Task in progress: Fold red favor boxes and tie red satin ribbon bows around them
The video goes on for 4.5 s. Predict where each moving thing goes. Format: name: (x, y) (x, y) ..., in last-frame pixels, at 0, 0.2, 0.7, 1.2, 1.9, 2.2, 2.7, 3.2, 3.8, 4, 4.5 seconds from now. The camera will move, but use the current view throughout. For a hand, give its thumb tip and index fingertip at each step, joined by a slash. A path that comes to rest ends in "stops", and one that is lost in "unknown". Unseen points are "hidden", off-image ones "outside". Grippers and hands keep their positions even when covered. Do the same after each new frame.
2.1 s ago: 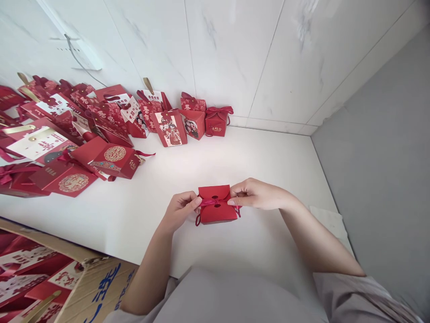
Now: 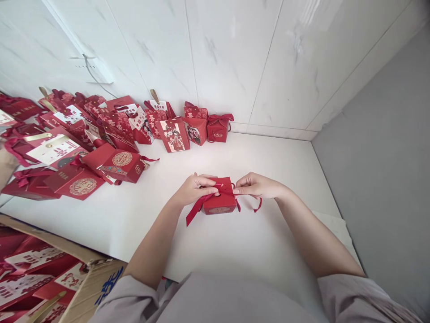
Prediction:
red satin ribbon: (221, 191) (221, 192) (209, 190) (210, 195) (221, 193) (221, 193) (223, 193) (221, 189) (209, 195) stops
right hand: (234, 193)/(237, 199) (233, 194)/(229, 197) (219, 187)/(209, 189) (220, 189)/(219, 182) (234, 197)/(237, 195) (232, 197)/(238, 199) (235, 184)/(242, 205) (228, 189)/(226, 192) (214, 198)/(214, 198) (209, 204)/(213, 199) (216, 184)/(213, 185)

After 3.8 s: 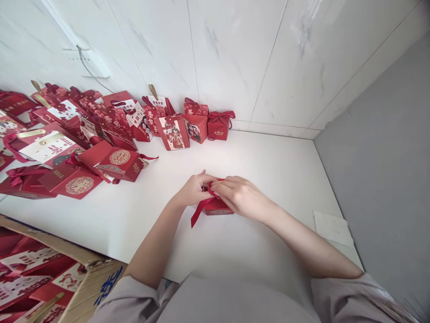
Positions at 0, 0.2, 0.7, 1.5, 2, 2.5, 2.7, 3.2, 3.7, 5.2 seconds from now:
red satin ribbon: (210, 196) (211, 195) (210, 196) (212, 198) (211, 199) (212, 200) (219, 194) (218, 195) (210, 199) (220, 197)
left hand: (216, 193)/(221, 188) (214, 193)/(223, 188) (212, 193)/(214, 195) (219, 196)/(219, 195) (220, 196)/(219, 197) (221, 196)/(220, 197) (223, 197)/(224, 197) (223, 200)/(227, 197) (221, 200)/(220, 196) (224, 200)/(228, 197)
right hand: (215, 199)/(215, 198) (210, 205)/(214, 199) (217, 184)/(214, 185) (219, 188)/(216, 187) (217, 188)/(216, 191) (218, 188)/(213, 186) (220, 183)/(216, 188) (224, 188)/(220, 188) (218, 188)/(212, 185) (232, 188)/(222, 191)

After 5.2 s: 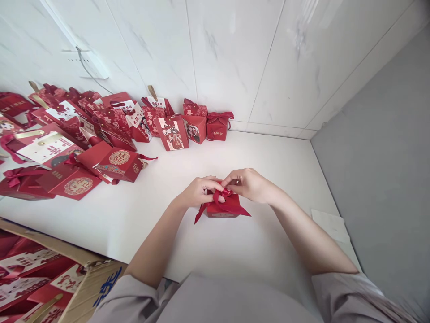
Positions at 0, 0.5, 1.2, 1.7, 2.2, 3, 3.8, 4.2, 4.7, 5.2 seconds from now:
left hand: (223, 199)/(227, 196) (224, 200)/(226, 199) (224, 199)/(227, 199) (223, 200)/(226, 195) (225, 200)/(226, 198) (224, 200)/(226, 197) (224, 201)/(226, 200) (223, 198)/(226, 199) (220, 197)/(227, 194) (219, 191)/(225, 197)
right hand: (231, 187)/(222, 190) (245, 200)/(245, 201) (239, 196)/(241, 194) (233, 192)/(237, 192) (242, 194)/(255, 203) (234, 190)/(227, 190) (228, 183)/(227, 185) (240, 196)/(239, 199) (227, 207)/(232, 215) (241, 199)/(239, 205)

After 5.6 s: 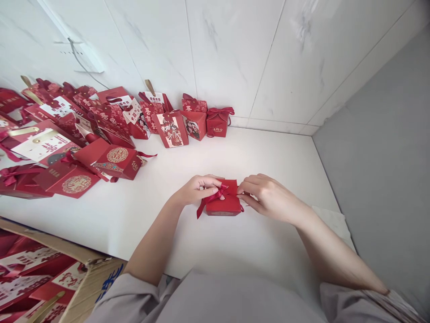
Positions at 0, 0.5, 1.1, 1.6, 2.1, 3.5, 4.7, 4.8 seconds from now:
right hand: (243, 195)/(242, 198) (241, 201)/(243, 208) (240, 201)/(235, 207) (241, 201)/(235, 207) (241, 199)/(240, 208) (242, 210)/(235, 213) (248, 203)/(253, 208) (247, 198)/(250, 202)

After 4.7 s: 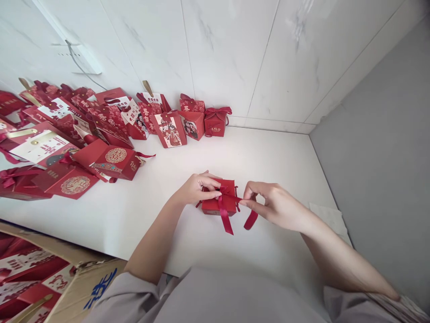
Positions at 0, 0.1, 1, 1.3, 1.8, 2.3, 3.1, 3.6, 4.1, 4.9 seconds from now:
red favor box: (219, 197) (219, 197) (216, 199) (217, 199) (208, 189) (206, 188) (206, 184) stops
red satin ribbon: (223, 197) (222, 197) (221, 200) (221, 198) (213, 180) (212, 185) (213, 179) (210, 181) (210, 179) (208, 176)
left hand: (221, 195)/(222, 196) (221, 194)/(222, 195) (218, 192)/(224, 186) (219, 196)/(225, 187) (208, 184)/(212, 174) (207, 183)/(210, 174) (206, 183)/(209, 173) (204, 182)/(209, 177) (208, 181)/(211, 172) (208, 181)/(210, 168)
right hand: (245, 201)/(250, 205) (243, 196)/(247, 200) (231, 214)/(231, 220) (239, 208)/(240, 213) (227, 178)/(221, 180) (212, 193)/(216, 184) (225, 184)/(222, 182) (216, 185)/(219, 186) (228, 180)/(219, 175) (212, 200)/(213, 203)

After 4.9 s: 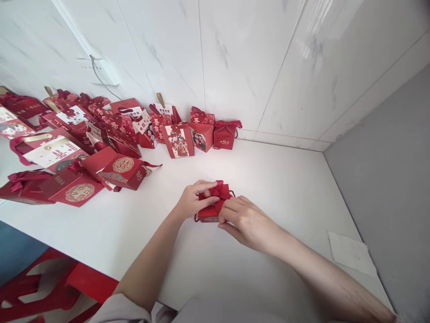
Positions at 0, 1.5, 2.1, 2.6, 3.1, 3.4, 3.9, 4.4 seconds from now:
red satin ribbon: (218, 193) (221, 198) (221, 207) (221, 205) (223, 207) (223, 208) (221, 203) (220, 201)
left hand: (217, 198)/(221, 184) (218, 202)/(219, 202) (218, 201)/(222, 196) (217, 203)/(222, 196) (220, 206)/(222, 201) stops
right hand: (221, 221)/(223, 225) (235, 193)/(240, 198) (243, 221)/(240, 230) (227, 208)/(231, 210) (232, 205)/(238, 205) (232, 221)/(236, 216) (234, 180)/(229, 183) (226, 192)/(226, 196)

